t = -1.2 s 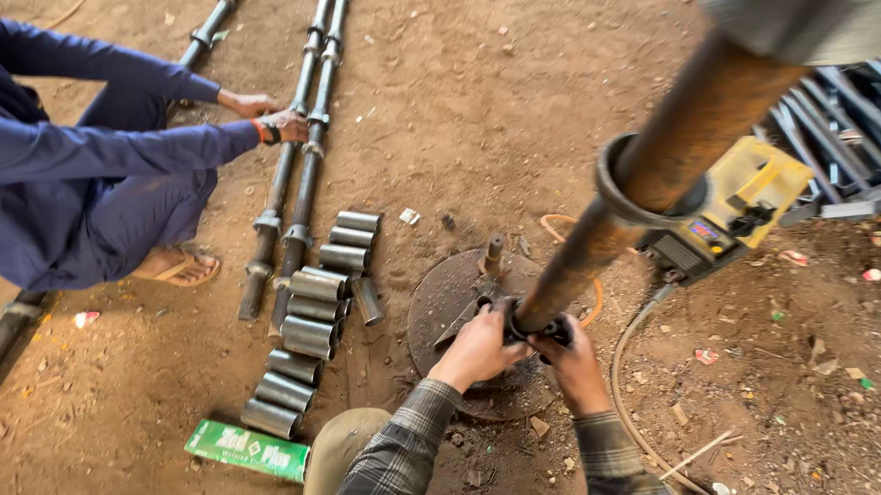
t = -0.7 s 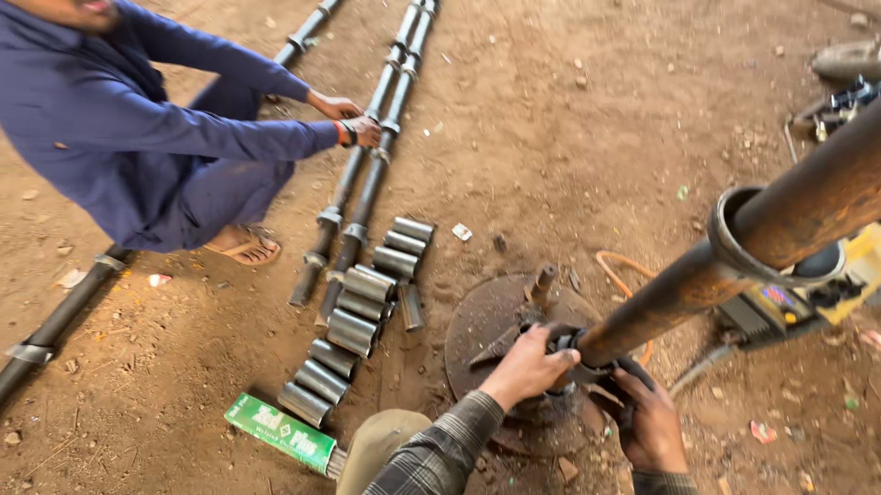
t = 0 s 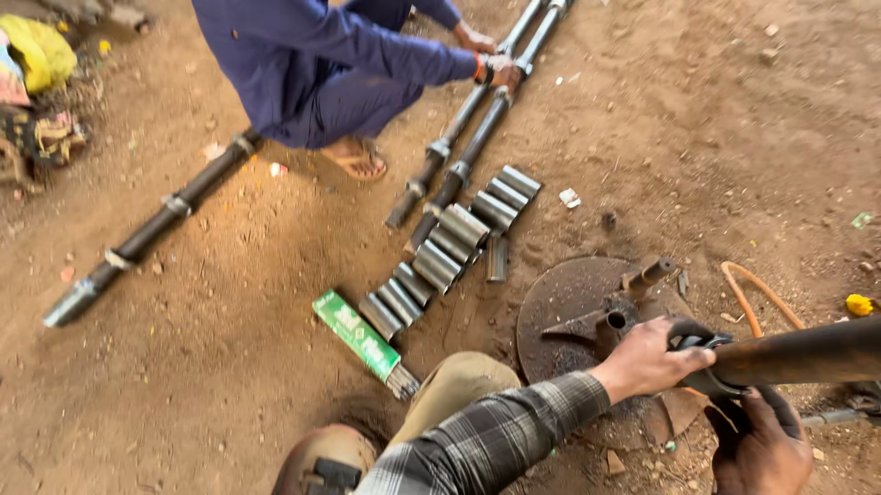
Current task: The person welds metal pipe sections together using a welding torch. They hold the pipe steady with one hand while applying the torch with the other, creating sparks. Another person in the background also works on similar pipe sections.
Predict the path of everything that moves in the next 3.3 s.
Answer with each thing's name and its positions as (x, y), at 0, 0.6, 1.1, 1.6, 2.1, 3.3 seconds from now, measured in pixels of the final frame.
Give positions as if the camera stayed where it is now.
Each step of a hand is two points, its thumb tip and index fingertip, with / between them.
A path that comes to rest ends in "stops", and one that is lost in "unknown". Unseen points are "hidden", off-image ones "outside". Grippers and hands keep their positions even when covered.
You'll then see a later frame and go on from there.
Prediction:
long rusty steel pipe with collars: (812, 355) (804, 362) outside (833, 358) (833, 360) (777, 372)
left hand: (711, 356)/(706, 342) (721, 359)/(708, 344) (701, 340)/(695, 333) (701, 347)/(692, 345) (693, 347)/(694, 342) (693, 355)/(677, 354)
right hand: (753, 396)/(754, 382) (762, 398)/(761, 399) (735, 380)/(736, 375) (731, 391)/(730, 372) (730, 393)/(728, 374) (732, 401)/(728, 380)

